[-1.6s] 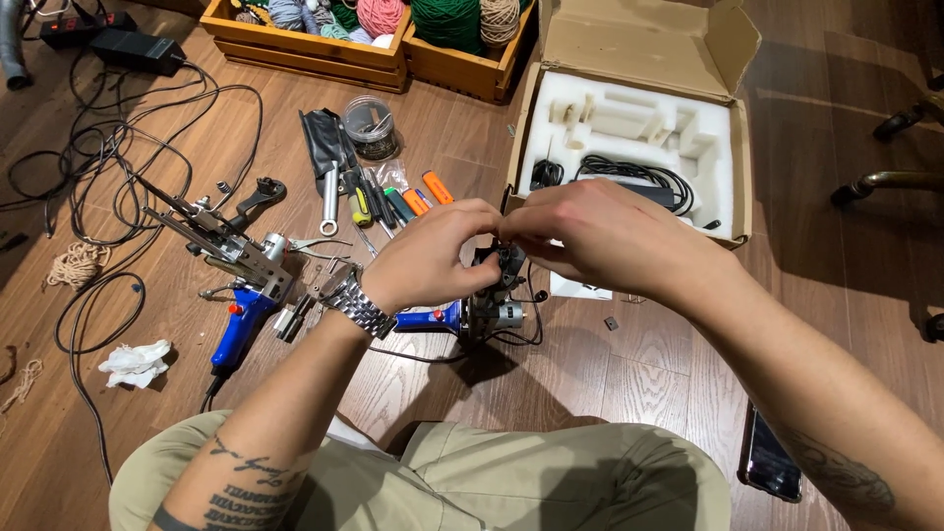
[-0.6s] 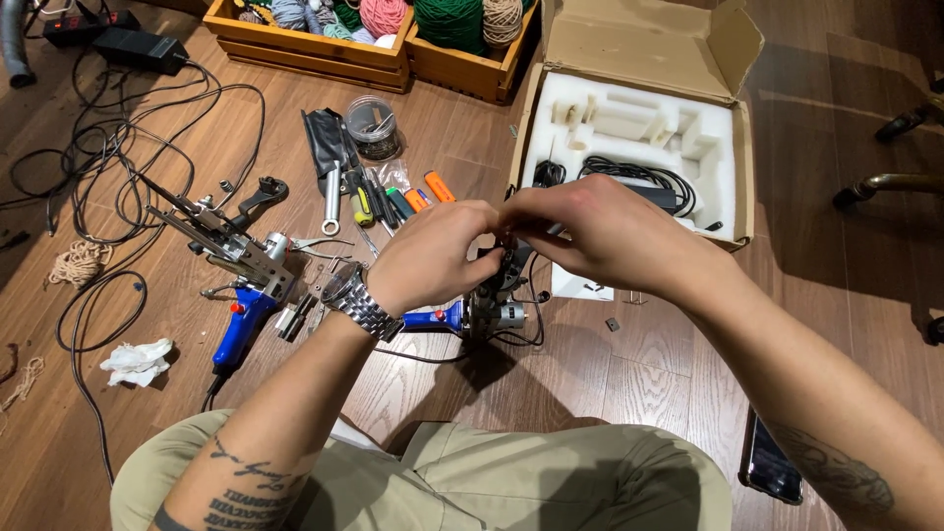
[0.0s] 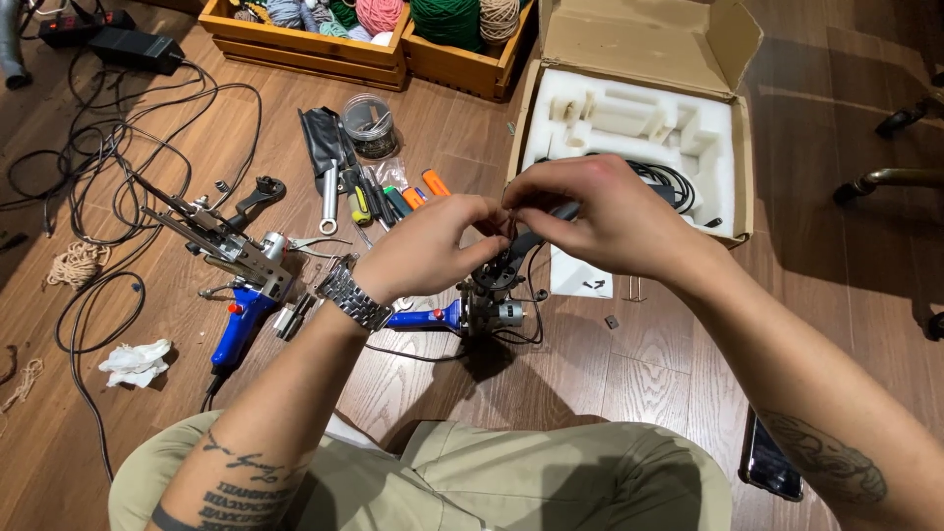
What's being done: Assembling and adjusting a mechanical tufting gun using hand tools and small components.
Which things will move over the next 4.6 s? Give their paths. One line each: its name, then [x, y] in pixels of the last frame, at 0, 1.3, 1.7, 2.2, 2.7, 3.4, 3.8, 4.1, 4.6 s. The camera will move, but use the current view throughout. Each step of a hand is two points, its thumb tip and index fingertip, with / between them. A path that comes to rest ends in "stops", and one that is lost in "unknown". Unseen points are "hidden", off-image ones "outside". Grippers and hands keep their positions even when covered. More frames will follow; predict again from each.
blue tufting gun with long black side handle: [484, 301] [494, 294] [494, 294] [494, 294] [485, 298] [499, 308] [504, 313] [498, 307] [465, 337]
small open-ended wrench: hidden hidden hidden [410, 299] [403, 302] [405, 293] [452, 287] [445, 289] [428, 295]
left hand: [498, 242]/[508, 236] [481, 212]/[490, 199] [513, 281]/[496, 229] [395, 294]/[403, 274] [399, 308]/[396, 299] [398, 306]/[402, 288] [456, 299]/[459, 286] [452, 278]/[456, 271] [455, 313]/[491, 247]
right hand: [526, 214]/[499, 206] [605, 265]/[608, 261] [603, 286]/[603, 270] [594, 268]/[588, 263] [488, 343]/[514, 316] [521, 337]/[506, 334] [533, 341]/[519, 333] [497, 355]/[504, 318] [523, 329]/[528, 310]

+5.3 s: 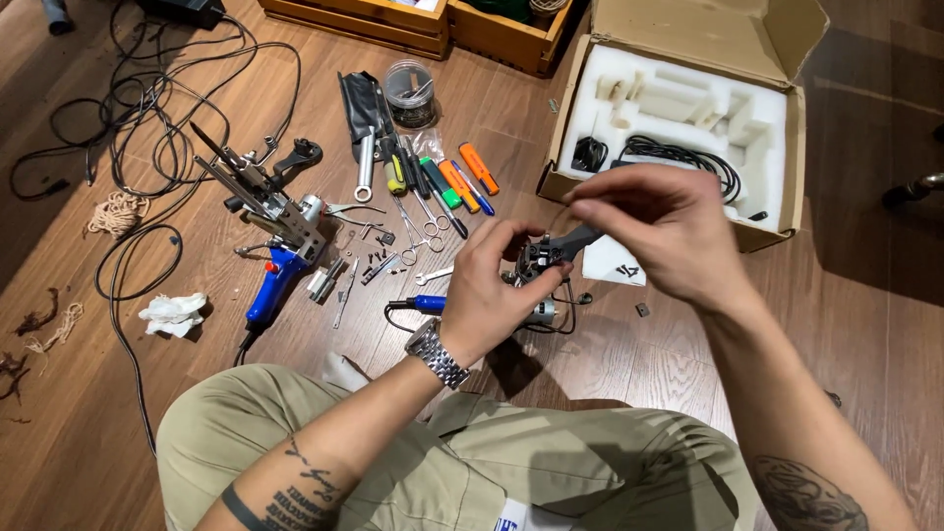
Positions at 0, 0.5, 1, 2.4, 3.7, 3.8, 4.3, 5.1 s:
blue tufting gun with long black side handle: [537, 289] [534, 283] [530, 295] [511, 292] [511, 279] [508, 285] [503, 302] [503, 300]
left hand: [564, 266]/[543, 236] [557, 271]/[526, 227] [550, 271]/[530, 238] [555, 271]/[554, 231] [553, 273]/[554, 231] [552, 272]/[552, 229] [547, 276]/[550, 233] [550, 274]/[547, 224]
right hand: [575, 215]/[571, 194] [549, 234]/[535, 216] [547, 243]/[536, 242] [543, 240]/[500, 233] [547, 224]/[527, 221] [546, 227]/[526, 229] [564, 237]/[570, 249] [570, 183]/[556, 177]

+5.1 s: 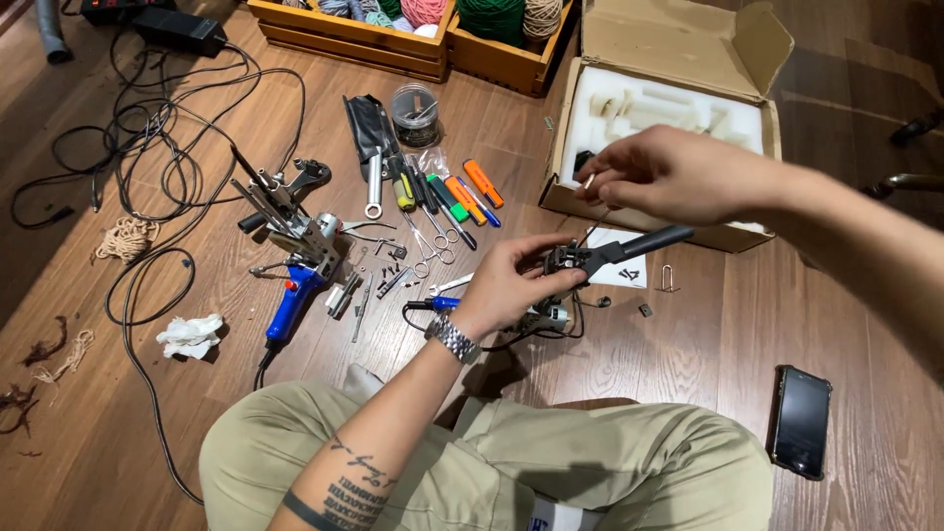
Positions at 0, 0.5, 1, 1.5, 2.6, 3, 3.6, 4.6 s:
blue tufting gun with long black side handle: [553, 299] [551, 291] [570, 296] [541, 280] [541, 241] [537, 236] [551, 281] [542, 283]
left hand: [582, 277]/[571, 231] [574, 320]/[536, 269] [584, 318]/[550, 290] [539, 305]/[534, 273] [563, 258]/[536, 228] [564, 249]/[529, 218] [564, 296]/[534, 264] [558, 319]/[522, 260]
right hand: [605, 192]/[585, 189] [614, 222]/[617, 232] [631, 223]/[630, 229] [551, 175]/[564, 189] [493, 343]/[513, 349] [512, 335]/[528, 332] [563, 347]/[571, 350] [682, 284]/[687, 279]

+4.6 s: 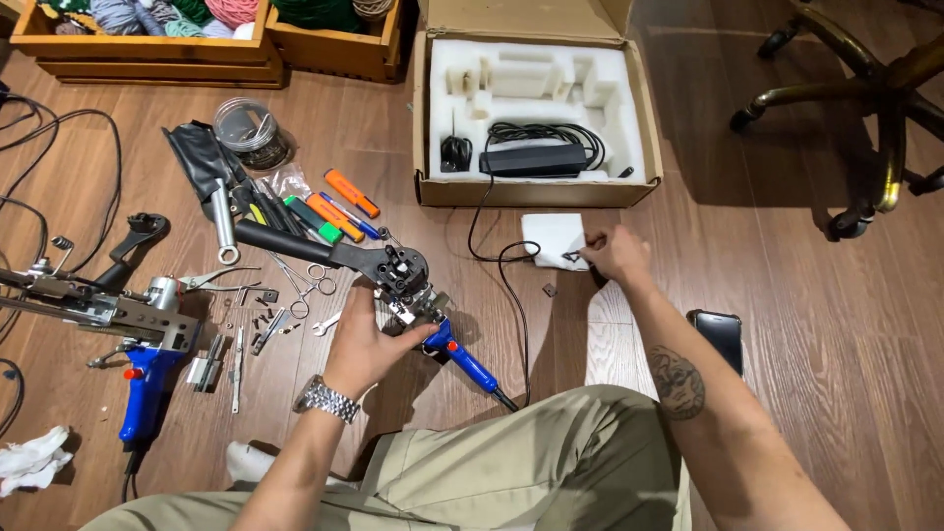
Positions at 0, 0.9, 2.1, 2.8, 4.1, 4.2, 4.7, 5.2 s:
blue tufting gun with long black side handle: [411, 299] [408, 301] [403, 297] [405, 295] [395, 304] [396, 304] [341, 353] [341, 353]
thin metal hex key: hidden [573, 234] [397, 306] [391, 299] [407, 289] [412, 291] [395, 276] [388, 273]
left hand: [435, 335]/[385, 278] [434, 321]/[400, 305] [431, 320]/[387, 282] [432, 319]/[393, 284] [427, 328]/[383, 306] [421, 335]/[379, 323] [363, 312]/[356, 288] [350, 271]/[355, 233]
right hand: [580, 251]/[586, 244] [558, 236]/[553, 226] [412, 294]/[413, 308] [402, 301]/[398, 309] [422, 306]/[438, 310] [423, 305]/[439, 311] [398, 278]/[395, 263] [390, 287]/[388, 276]

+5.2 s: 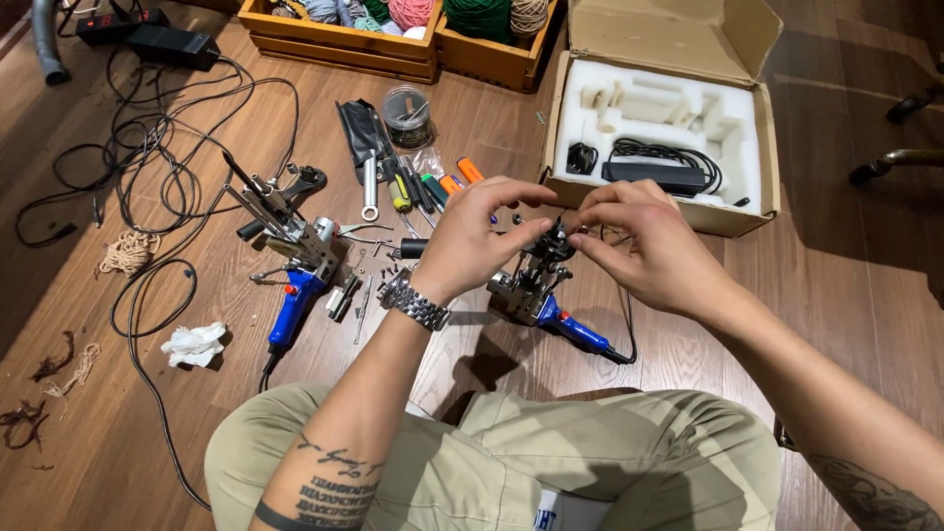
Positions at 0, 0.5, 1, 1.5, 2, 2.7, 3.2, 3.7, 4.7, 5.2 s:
left hand: [548, 222]/[558, 193] [547, 239]/[555, 210] [575, 236]/[577, 225] [565, 245]/[566, 242] [561, 248]/[571, 237] [569, 244]/[565, 235] [565, 242]/[568, 234] stops
right hand: [577, 241]/[573, 233] [571, 240]/[570, 239] [576, 257]/[571, 224] [584, 241]/[574, 221] [573, 238]/[562, 217] [572, 243]/[564, 224] [572, 237]/[559, 223] [578, 248]/[559, 229] [582, 242]/[563, 222] [581, 241]/[556, 229]

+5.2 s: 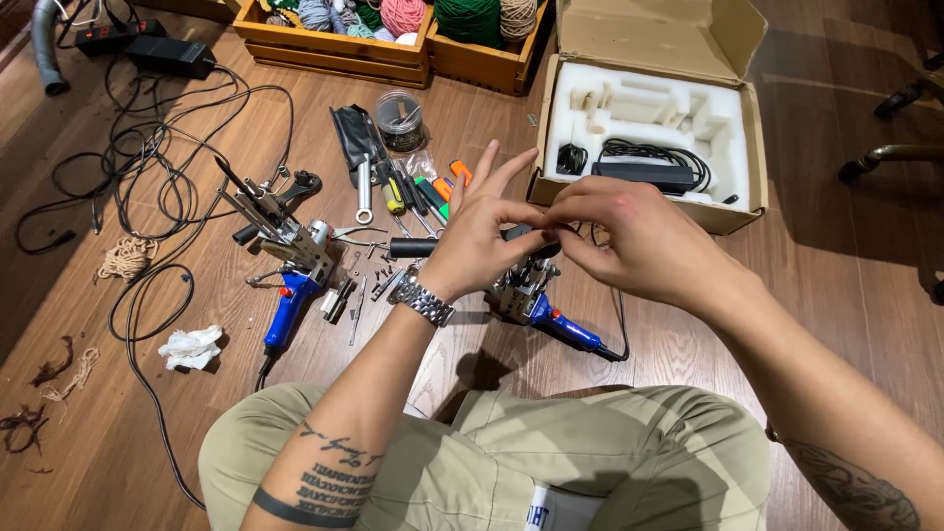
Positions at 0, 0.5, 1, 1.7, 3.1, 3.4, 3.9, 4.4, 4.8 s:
right hand: [563, 237]/[539, 225] [570, 238]/[553, 224] [562, 234]/[544, 226] [566, 233]/[544, 223] [573, 240]/[543, 219] [561, 231]/[548, 215] [563, 235]/[545, 218] [556, 242]/[545, 223] [573, 216]/[557, 192]

